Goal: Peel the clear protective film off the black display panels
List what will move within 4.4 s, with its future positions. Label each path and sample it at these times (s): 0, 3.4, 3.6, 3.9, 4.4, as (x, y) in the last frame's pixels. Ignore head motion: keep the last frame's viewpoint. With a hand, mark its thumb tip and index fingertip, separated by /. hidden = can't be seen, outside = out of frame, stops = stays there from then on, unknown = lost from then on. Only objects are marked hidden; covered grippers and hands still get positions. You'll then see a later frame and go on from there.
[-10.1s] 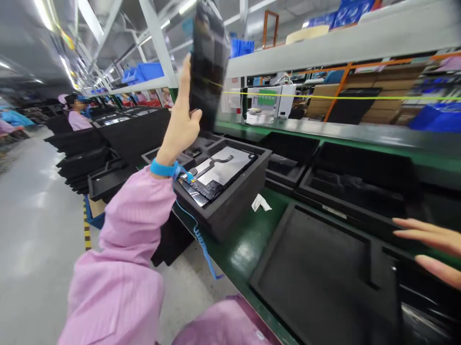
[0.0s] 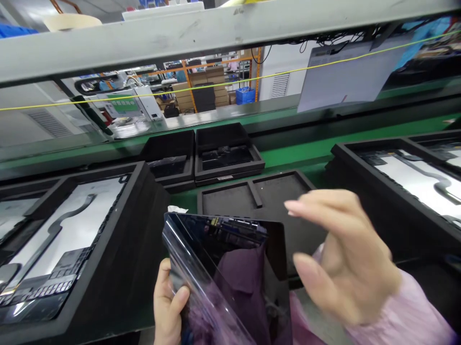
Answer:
black display panel with silver back: (230, 283) (248, 268) (251, 266) (250, 269) (231, 271)
clear protective film: (205, 283) hidden (225, 185) (221, 187) (215, 213)
left hand: (189, 279)/(178, 267) (182, 210)/(187, 210) (183, 210)/(187, 211) (182, 210)/(189, 208) (195, 217)/(199, 203)

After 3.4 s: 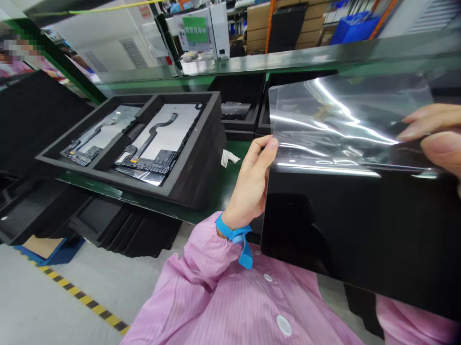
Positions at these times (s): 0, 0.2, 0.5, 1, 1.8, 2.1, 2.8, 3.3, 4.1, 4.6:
black display panel with silver back: (360, 225) (361, 225) (364, 227) (329, 218) (312, 162) (308, 149) (309, 188) (310, 166) (327, 152) (317, 152)
clear protective film: hidden (348, 124) (350, 122) (323, 155) hidden hidden hidden hidden hidden hidden
yellow sheet of red stickers: hidden hidden hidden hidden hidden hidden (298, 106) (313, 119) (324, 136) (315, 144)
left hand: (275, 141)/(284, 142) (273, 143)/(280, 144) (273, 141)/(283, 141) (292, 152)/(294, 141) unknown

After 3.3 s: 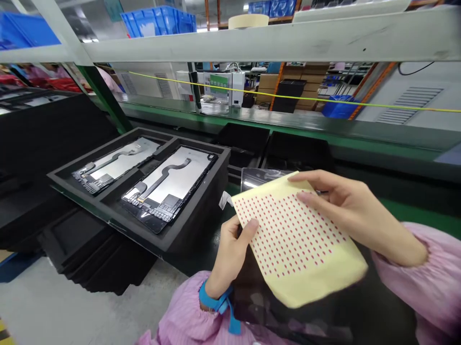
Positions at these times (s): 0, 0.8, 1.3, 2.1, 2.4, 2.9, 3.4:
black display panel with silver back: (295, 259) (308, 258) (301, 253) (300, 249) (299, 249) (299, 245) (294, 250)
yellow sheet of red stickers: (297, 240) (300, 277) (293, 275) (288, 280) (285, 280) (277, 274) (287, 276)
left hand: (258, 216)/(265, 215) (264, 229)/(270, 216) (266, 237)/(275, 223) (265, 250)/(283, 251) (262, 254)/(268, 251) (260, 262)/(284, 264) (259, 244)/(262, 242)
right hand: (296, 192)/(287, 184) (290, 223)/(283, 227) (289, 229)/(284, 235) (297, 245)/(291, 255) (294, 245)/(289, 257) (299, 250)/(294, 266) (297, 245)/(295, 255)

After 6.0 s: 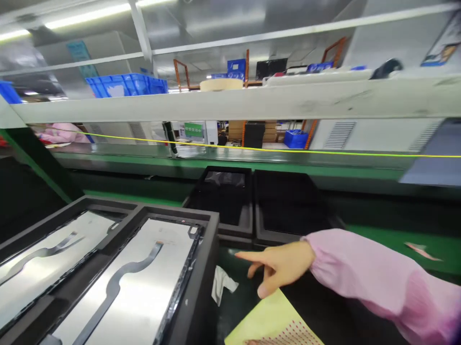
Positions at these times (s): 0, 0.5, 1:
right hand: (252, 290)/(232, 254) outside (441, 279)/(444, 266)

